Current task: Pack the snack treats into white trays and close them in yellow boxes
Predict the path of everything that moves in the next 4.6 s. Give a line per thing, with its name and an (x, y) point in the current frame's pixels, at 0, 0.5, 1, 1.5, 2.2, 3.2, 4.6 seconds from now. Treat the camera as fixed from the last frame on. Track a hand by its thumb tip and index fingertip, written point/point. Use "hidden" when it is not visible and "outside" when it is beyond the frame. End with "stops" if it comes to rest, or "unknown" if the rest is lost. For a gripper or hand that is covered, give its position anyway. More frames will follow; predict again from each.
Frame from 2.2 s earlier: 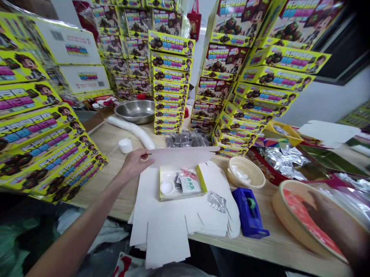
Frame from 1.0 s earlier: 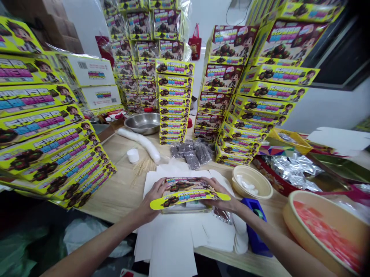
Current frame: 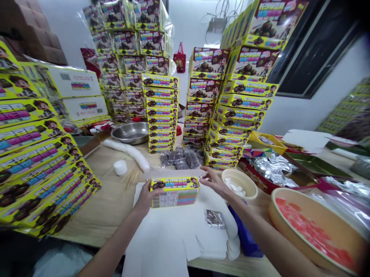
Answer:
yellow snack box, filled: (175, 192) (173, 192) (173, 192) (173, 192) (180, 194) (194, 194) (194, 192)
left hand: (163, 190)/(160, 182) (164, 189)/(160, 182) (147, 180)/(146, 185) (150, 178)/(154, 180) (182, 189)/(190, 183) (197, 198)/(203, 190) (203, 194)/(210, 183)
right hand: (199, 180)/(199, 170) (197, 185)/(195, 182) (193, 193)/(190, 184) (192, 193)/(191, 185) (235, 217)/(234, 208) (268, 254)/(263, 259) (269, 236)/(266, 238)

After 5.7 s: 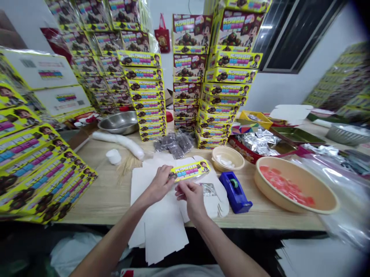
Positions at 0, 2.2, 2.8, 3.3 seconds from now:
yellow snack box, filled: (188, 172) (217, 40) stops
yellow carton with white inside: (168, 208) (168, 208) (168, 208) (173, 194)
left hand: (172, 178)/(175, 171) (162, 187)/(164, 180) (111, 184)/(118, 188) (126, 172)/(129, 179)
right hand: (180, 181)/(178, 187) (203, 108)/(203, 109) (124, 252)/(129, 232) (155, 210)/(157, 211)

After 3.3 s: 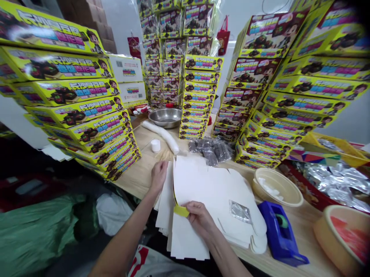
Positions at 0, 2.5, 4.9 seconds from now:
yellow carton with white inside: (202, 199) (204, 221) (187, 228)
left hand: (167, 162)/(168, 168) (186, 179)/(182, 179) unknown

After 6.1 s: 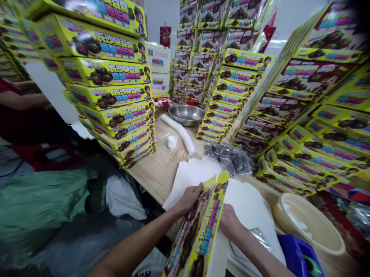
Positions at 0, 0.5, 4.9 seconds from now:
yellow carton with white inside: (202, 231) (220, 193) (224, 191)
left hand: (202, 182)/(200, 196) (168, 155)/(165, 155) (203, 191)/(207, 177)
right hand: (212, 213)/(210, 214) (240, 207)/(242, 212) (357, 197)/(342, 208)

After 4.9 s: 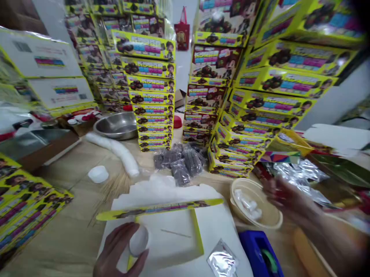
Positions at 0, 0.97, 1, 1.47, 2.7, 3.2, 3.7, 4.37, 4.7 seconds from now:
small white plastic cup: (139, 240) (143, 243) (143, 242) (155, 236) stops
clear packet of dark tofu cubes: (193, 162) (191, 149) (190, 148) (189, 139) (208, 130) hidden (358, 190) outside (231, 266)
second clear packet of dark tofu cubes: hidden hidden hidden hidden (136, 105) (184, 106) (261, 107) hidden hidden
red sauce sachet: hidden hidden hidden hidden hidden (346, 188) (275, 200) outside (265, 272)
left hand: (140, 249)/(138, 227) (144, 245)/(144, 229) (145, 245)/(145, 229) (66, 190)/(73, 181) (138, 88)/(120, 85) unknown

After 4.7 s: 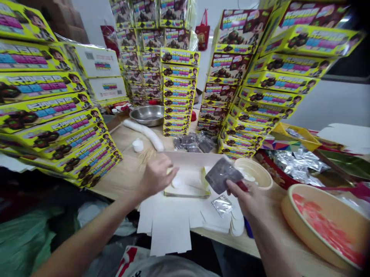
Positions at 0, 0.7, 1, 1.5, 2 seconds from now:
small white plastic cup: (177, 182) (166, 177) (176, 180) (173, 182) (172, 182)
clear packet of dark tofu cubes: (223, 175) (184, 180) stops
red sauce sachet: (242, 185) (206, 179) (193, 177) (199, 181) (199, 181)
left hand: (174, 157)/(170, 160) (170, 182)/(168, 173) (180, 186)/(177, 179) (173, 187)/(177, 177) (177, 184)/(176, 175)
right hand: (229, 179)/(236, 189) (185, 187)/(189, 183) (190, 179)/(192, 166) (244, 173)/(245, 169) (253, 171)/(251, 174)

